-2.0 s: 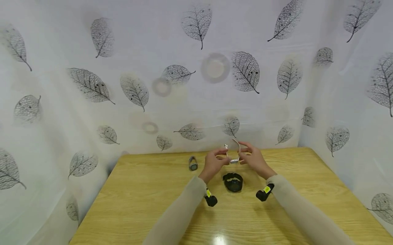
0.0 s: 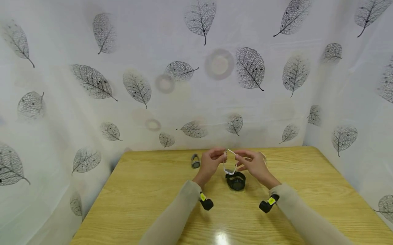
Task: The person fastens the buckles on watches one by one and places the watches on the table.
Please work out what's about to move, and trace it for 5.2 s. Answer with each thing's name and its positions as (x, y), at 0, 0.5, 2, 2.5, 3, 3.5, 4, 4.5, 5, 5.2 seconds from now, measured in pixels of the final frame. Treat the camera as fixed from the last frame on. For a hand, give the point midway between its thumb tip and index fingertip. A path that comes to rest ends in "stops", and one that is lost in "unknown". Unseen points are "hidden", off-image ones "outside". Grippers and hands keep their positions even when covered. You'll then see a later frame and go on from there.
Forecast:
left hand: (226, 153) (226, 154) (223, 151) (225, 155) (224, 154) (226, 158) (227, 159) stops
right hand: (235, 155) (233, 156) (228, 158) (227, 159) (227, 161) (227, 162) (227, 163) (229, 161) (226, 152) (222, 154)

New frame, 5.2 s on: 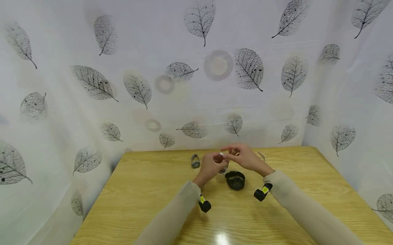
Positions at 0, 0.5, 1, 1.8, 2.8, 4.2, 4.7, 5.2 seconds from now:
right hand: (222, 154) (223, 154) (228, 152) (229, 152) (229, 152) (228, 158) stops

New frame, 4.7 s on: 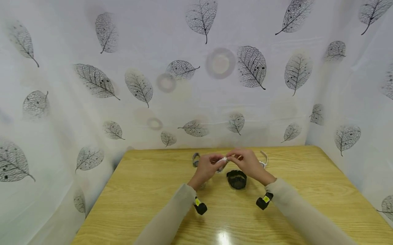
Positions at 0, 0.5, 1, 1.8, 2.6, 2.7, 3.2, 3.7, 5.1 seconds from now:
white watch with a small square face: (222, 164) (222, 165) (222, 165) (223, 167) (223, 167) (223, 167) (221, 159) (223, 159) (221, 154)
left hand: (226, 160) (226, 160) (227, 161) (227, 161) (227, 160) (227, 160) (221, 151) (222, 150) (220, 154)

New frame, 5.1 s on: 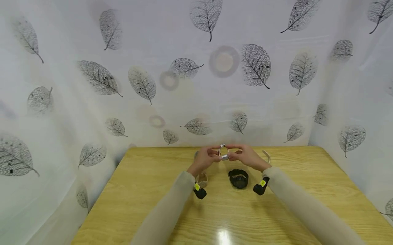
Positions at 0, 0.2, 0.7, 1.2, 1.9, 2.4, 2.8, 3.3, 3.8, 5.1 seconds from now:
left hand: (222, 153) (221, 153) (220, 155) (220, 157) (219, 158) (219, 158) (219, 158) (219, 153) (231, 147) (261, 154)
right hand: (227, 150) (226, 150) (225, 152) (223, 154) (223, 155) (223, 156) (223, 156) (228, 149) (246, 143) (268, 153)

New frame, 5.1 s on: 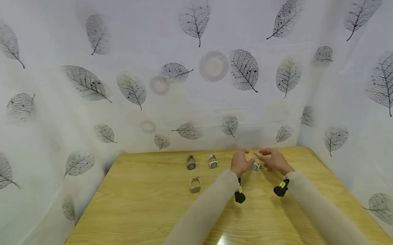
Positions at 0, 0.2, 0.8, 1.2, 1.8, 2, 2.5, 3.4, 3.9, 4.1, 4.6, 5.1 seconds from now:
white watch with a silver case: (255, 165) (255, 165) (256, 165) (256, 165) (256, 165) (256, 164) (255, 161) (252, 158) (245, 159) (242, 161) (239, 162) (233, 163)
left hand: (252, 156) (252, 158) (252, 162) (252, 163) (251, 162) (251, 161) (249, 157) (246, 153) (240, 154) (237, 155) (234, 158) (228, 159)
right hand: (259, 155) (259, 157) (258, 161) (258, 162) (258, 160) (258, 159) (257, 155) (256, 151) (249, 151) (246, 152) (246, 148) (241, 150)

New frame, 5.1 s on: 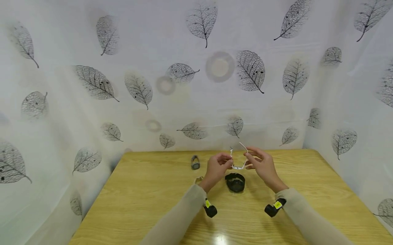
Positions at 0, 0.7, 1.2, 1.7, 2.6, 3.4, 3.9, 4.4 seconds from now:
white watch with a silver case: (239, 163) (233, 165) (231, 165) (229, 166) (224, 170) stops
left hand: (233, 159) (228, 154) (225, 153) (225, 155) (225, 159) stops
right hand: (246, 151) (240, 151) (237, 153) (234, 157) (227, 160) (227, 163) stops

